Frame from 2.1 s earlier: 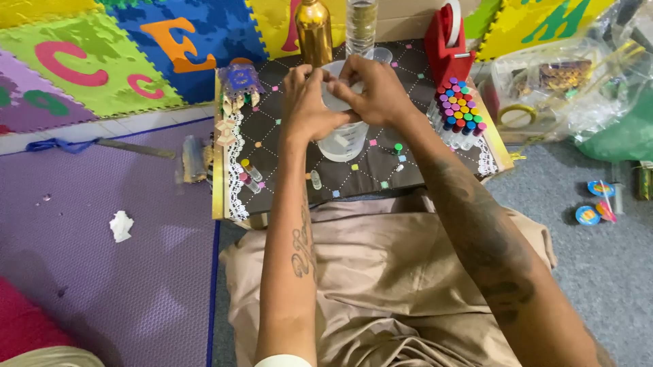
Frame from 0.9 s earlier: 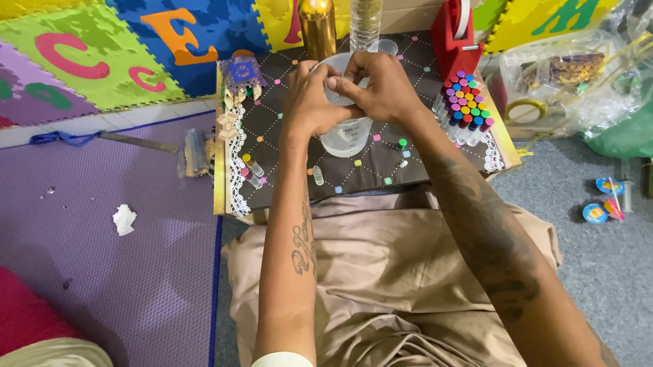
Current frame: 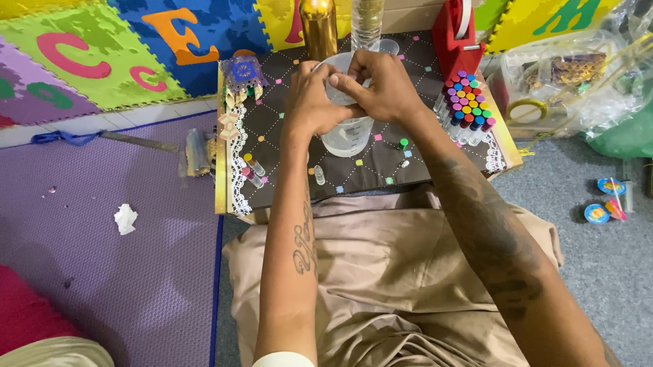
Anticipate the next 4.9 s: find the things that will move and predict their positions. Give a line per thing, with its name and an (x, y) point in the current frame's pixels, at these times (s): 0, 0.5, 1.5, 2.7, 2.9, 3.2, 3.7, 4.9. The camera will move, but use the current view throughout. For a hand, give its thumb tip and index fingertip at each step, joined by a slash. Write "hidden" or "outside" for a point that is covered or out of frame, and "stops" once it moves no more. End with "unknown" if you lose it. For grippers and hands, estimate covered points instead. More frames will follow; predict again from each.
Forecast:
small clear glass vial: (319, 174) (319, 174) (289, 115) (338, 95) (341, 96) stops
left hand: (361, 109)/(341, 79) (307, 116)/(292, 115) (305, 121)/(293, 112) (348, 105)/(336, 90) (350, 106)/(341, 94) (351, 108)/(342, 94) stops
right hand: (331, 77)/(354, 81) (379, 27)/(373, 36) (404, 1)/(359, 25) (406, 3)/(378, 25) (403, 4)/(377, 27) (399, 5)/(376, 27) (397, 5)/(376, 28) outside/(369, 26)

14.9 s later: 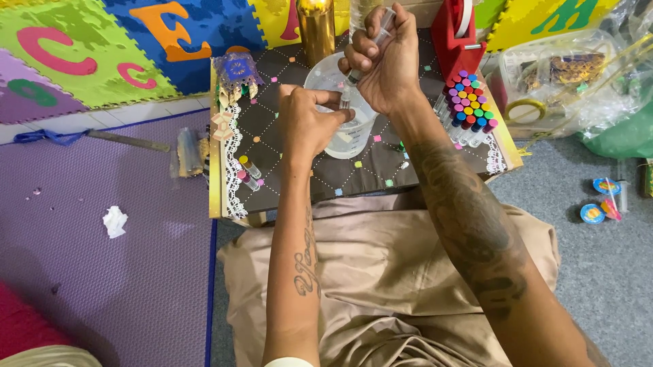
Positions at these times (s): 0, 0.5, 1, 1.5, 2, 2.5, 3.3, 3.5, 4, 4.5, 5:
clear plastic syringe: (372, 44) (372, 44) (372, 44) (372, 44) (374, 36) (365, 42) (357, 57) (352, 52) (357, 37) (351, 57) (352, 46)
small clear glass vial: (345, 100) (345, 100) (346, 100) (345, 100) (342, 95) (295, 100) (310, 179) (311, 173) (314, 169) stops
left hand: (356, 114)/(344, 97) (356, 114)/(344, 96) (356, 114)/(344, 95) (355, 113)/(343, 94) (353, 108)/(342, 92) (310, 112)/(293, 99) (319, 184)/(308, 175) (320, 177)/(308, 169) (323, 176)/(310, 166) stops
right hand: (392, 5)/(375, 36) (392, 6)/(375, 37) (392, 5)/(375, 36) (393, 6)/(375, 36) (406, 13)/(375, 19) (383, 18)/(354, 28) (367, 22)/(354, 47) (366, 21)/(344, 45) (371, 6)/(339, 39) (356, 28)/(343, 51) (359, 10)/(340, 47)

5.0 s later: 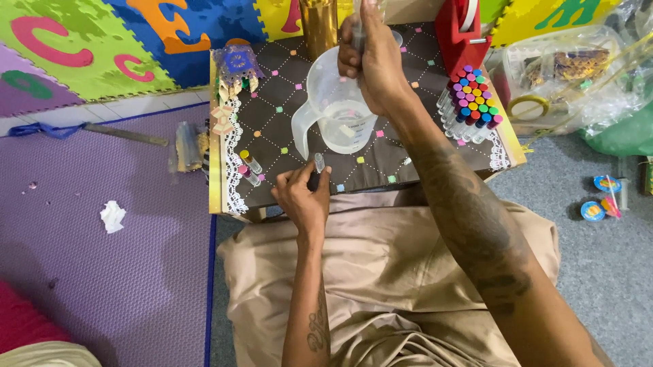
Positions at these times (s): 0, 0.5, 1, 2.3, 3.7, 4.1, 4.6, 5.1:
clear plastic syringe: (358, 39) (349, 52) (351, 41) (340, 54) (459, 61) (443, 103) (458, 113) (411, 145)
left hand: (328, 171)/(316, 160) (327, 171)/(315, 162) (327, 170)/(315, 160) (335, 169)/(315, 156) (319, 81)/(334, 55) (318, 84)/(332, 55) (325, 73)/(334, 55) (308, 95)/(305, 76)
right hand: (367, 1)/(345, 40) (364, 21)/(340, 41) (367, 4)/(347, 41) (366, 17)/(329, 16) (383, 75)/(401, 48) (382, 109)/(391, 95) (422, 123)/(430, 115) (386, 148)/(399, 147)

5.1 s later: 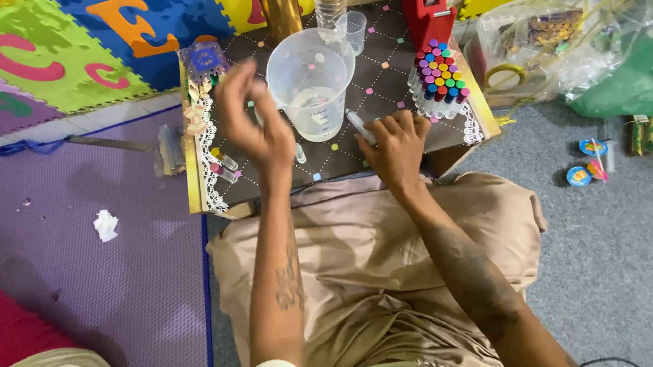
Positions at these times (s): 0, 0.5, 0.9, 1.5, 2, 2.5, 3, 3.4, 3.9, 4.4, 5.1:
clear plastic syringe: (360, 126) (344, 125) stops
small clear glass vial: (300, 153) (300, 153) (300, 153) (339, 148) (350, 149) stops
small white roller-ball plug: (382, 143) (382, 143) (382, 143) (383, 141) (361, 141) (346, 141) stops
left hand: (254, 85)/(251, 66) (306, 160)/(279, 152) (312, 156)/(288, 148) (350, 150)/(337, 141) (358, 153)/(347, 144) (356, 154)/(348, 143) (357, 155)/(346, 141) (357, 154)/(348, 141) (358, 154)/(348, 142) (357, 154)/(348, 143) (359, 148)/(351, 144)
right hand: (358, 132)/(369, 129) (398, 148)/(399, 138) (387, 150)/(389, 140) (382, 148)/(386, 136) (364, 142)/(360, 136) (353, 143)/(342, 139) (353, 142)/(343, 143) (351, 140)/(347, 139) (347, 140)/(348, 139) (345, 139)/(352, 143) (354, 143)/(348, 139)

